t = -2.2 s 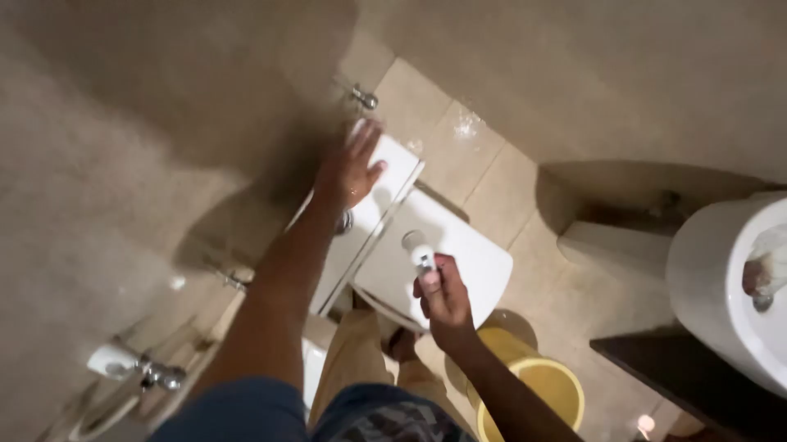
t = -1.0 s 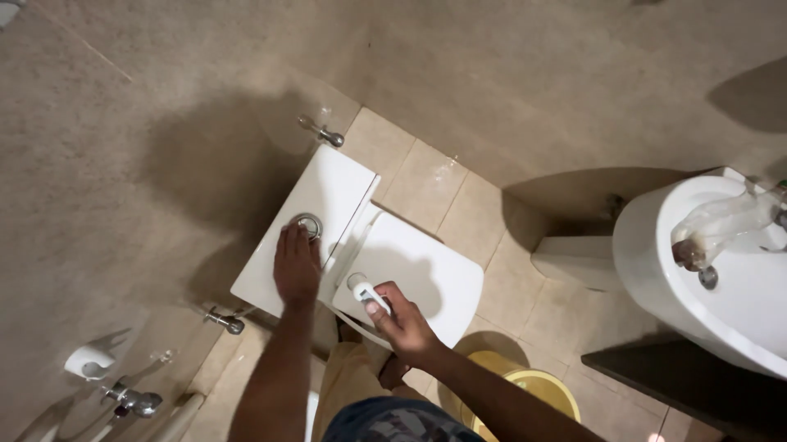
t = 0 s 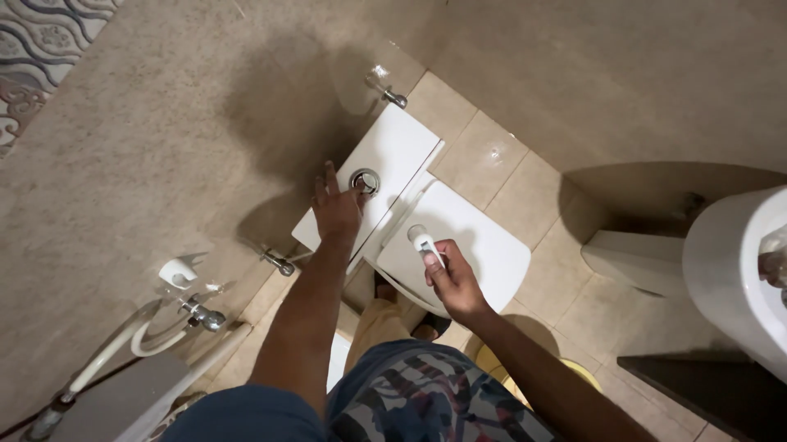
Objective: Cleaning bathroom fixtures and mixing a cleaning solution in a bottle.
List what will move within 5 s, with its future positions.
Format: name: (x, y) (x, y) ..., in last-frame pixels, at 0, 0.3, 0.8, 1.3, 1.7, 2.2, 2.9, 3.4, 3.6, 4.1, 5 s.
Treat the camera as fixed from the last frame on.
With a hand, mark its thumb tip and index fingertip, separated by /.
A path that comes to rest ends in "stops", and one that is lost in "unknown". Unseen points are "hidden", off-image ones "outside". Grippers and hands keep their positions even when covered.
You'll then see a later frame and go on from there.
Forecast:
white handheld bidet sprayer: (425, 247) (429, 249) (440, 244) (454, 248) (431, 258) (416, 262) (452, 256) (431, 285) (438, 284) (452, 286) (442, 266)
left hand: (366, 197)/(362, 186) (365, 197)/(361, 184) (364, 196)/(359, 186) (364, 195)/(358, 187) (363, 195)/(358, 184) (361, 195)/(354, 184) (362, 196)/(357, 178) (360, 192)/(354, 170) (359, 189)/(351, 167) (353, 184)/(347, 173) (355, 188)/(354, 179)
right hand: (429, 257)/(427, 259) (434, 260)/(429, 262) (449, 258)/(436, 263) (447, 272)/(448, 243) (428, 283)/(432, 250) (423, 278)/(413, 264) (449, 265)/(446, 271) (430, 298)/(428, 291) (436, 297)/(438, 286) (447, 298)/(448, 293) (438, 278)/(437, 279)

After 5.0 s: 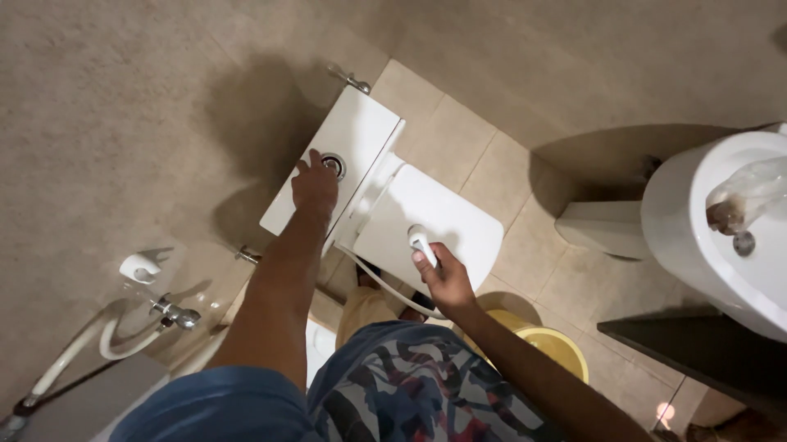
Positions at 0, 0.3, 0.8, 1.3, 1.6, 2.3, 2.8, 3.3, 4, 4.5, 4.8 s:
white handheld bidet sprayer: (421, 243) (428, 237) (430, 242) (409, 249) (422, 250) outside outside (336, 318) (600, 266) (629, 326) (596, 326)
left hand: (329, 176)/(328, 167) (330, 180)/(329, 169) (328, 179)/(326, 169) (328, 173)/(328, 164) (330, 183)/(326, 160) (163, 409)/(117, 421) outside outside (600, 284)/(595, 266) (638, 342)/(629, 329) (597, 337)/(589, 325)
right hand: (417, 255)/(417, 257) (422, 249)/(423, 256) (425, 252)/(425, 261) (406, 263)/(409, 258) (419, 260)/(421, 264) outside/(298, 436) outside (349, 339)/(346, 331) (603, 280)/(589, 279) (642, 284)/(621, 293) (606, 260)/(597, 276)

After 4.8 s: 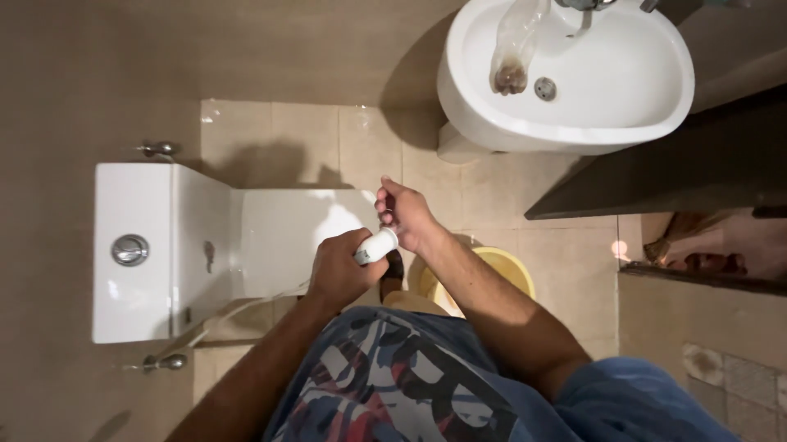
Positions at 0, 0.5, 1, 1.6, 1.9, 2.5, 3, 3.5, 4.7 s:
white handheld bidet sprayer: (376, 247) (306, 219) (311, 240) (26, 256) outside (197, 219) (329, 212) (116, 216) (233, 229)
left hand: (381, 256)/(372, 249) (317, 229)/(303, 230) (324, 248)/(314, 247) (51, 250)/(49, 247) outside (208, 220)/(195, 224) (339, 217)/(325, 214) (134, 223)/(122, 225) (242, 239)/(226, 234)
right hand: (386, 179)/(384, 198) (392, 205)/(384, 218) (398, 215)/(390, 228) (376, 209)/(370, 222) (299, 197)/(298, 211) (326, 195)/(323, 210) (377, 204)/(369, 215) (366, 204)/(361, 215) (346, 200)/(342, 213)

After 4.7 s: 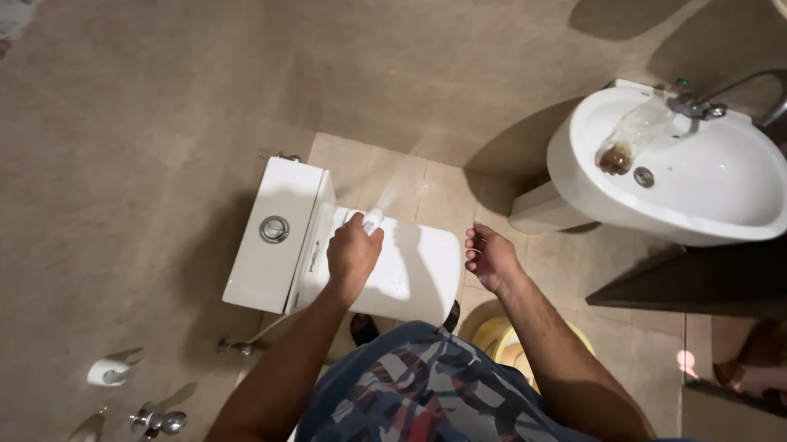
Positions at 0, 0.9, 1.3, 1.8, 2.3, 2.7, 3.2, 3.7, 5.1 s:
white handheld bidet sprayer: (371, 222) (345, 183) (395, 186) (448, 193) (456, 210) (482, 291) (529, 369) outside (609, 295)
left hand: (378, 234)/(363, 225) (355, 193)/(340, 197) (403, 195)/(390, 192) (454, 202)/(442, 194) (459, 226)/(447, 217) (476, 300)/(469, 288) (523, 372)/(520, 361) outside/(572, 430) (606, 307)/(600, 292)
right hand: (477, 226)/(472, 236) (498, 232)/(493, 241) (526, 233)/(522, 242) (543, 239)/(539, 247) (513, 273)/(506, 280) (490, 322)/(481, 327) (524, 431)/(514, 430) outside (567, 419)/(557, 419)

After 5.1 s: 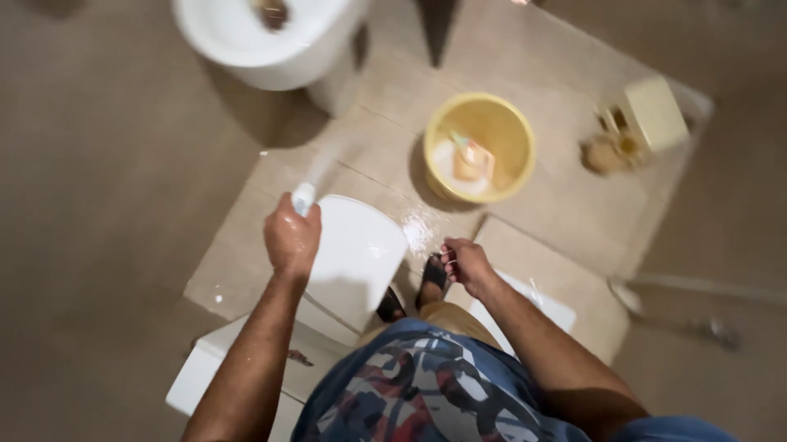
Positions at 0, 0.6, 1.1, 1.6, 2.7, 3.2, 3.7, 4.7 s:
white handheld bidet sprayer: (303, 199) (231, 251) (226, 254) (219, 255) (171, 290) (157, 308) (266, 231) (300, 207)
dark brown door: (437, 25) (437, 25) (437, 25) (437, 25) (437, 25) (437, 25) (437, 25) outside
left hand: (314, 207)/(300, 205) (244, 255)/(235, 251) (237, 255)/(226, 262) (233, 259)/(223, 265) (185, 289)/(176, 284) (172, 306)/(165, 309) (281, 234)/(270, 234) (317, 204)/(309, 200)
right hand: (448, 240)/(445, 251) (371, 225)/(372, 236) (373, 205)/(373, 217) (367, 200)/(368, 212) (363, 210)/(365, 222) (359, 215)/(362, 227) (399, 138)/(402, 150) outside

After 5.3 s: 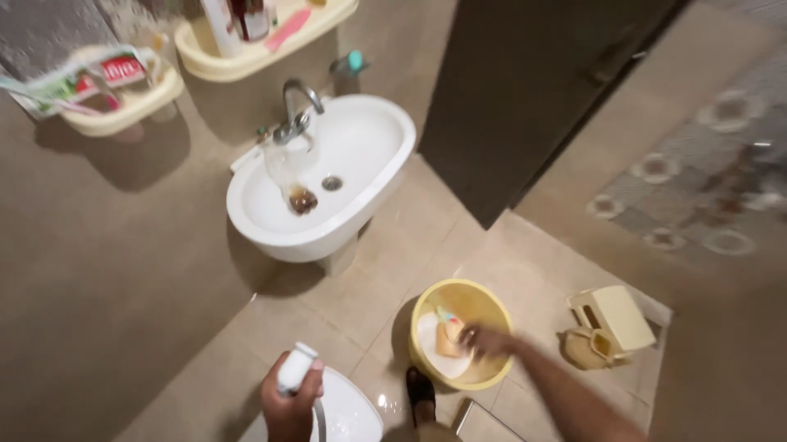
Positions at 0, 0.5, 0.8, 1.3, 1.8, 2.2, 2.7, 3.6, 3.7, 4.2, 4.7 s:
white handheld bidet sprayer: (295, 370) (268, 387) (240, 409) (248, 430) (248, 431) (270, 421) (293, 413) (308, 405) (313, 399) (311, 398) (324, 400)
left hand: (320, 363)/(316, 371) (301, 371)/(300, 383) (270, 391)/(268, 403) (275, 400)/(282, 394) (281, 395)/(286, 398) (303, 392)/(307, 400) (322, 393)/(325, 397) (332, 395)/(336, 398) (335, 392)/(337, 395) (335, 392)/(339, 396) (341, 404)/(342, 393)
right hand: (473, 364)/(465, 355) (382, 345)/(377, 333) (315, 406)/(312, 387) (275, 425)/(266, 405) outside/(263, 432) (293, 439)/(286, 424) (317, 421)/(312, 409) (334, 405)/(325, 401) (338, 400)/(329, 400) (338, 392)/(329, 392) (347, 388)/(338, 395)

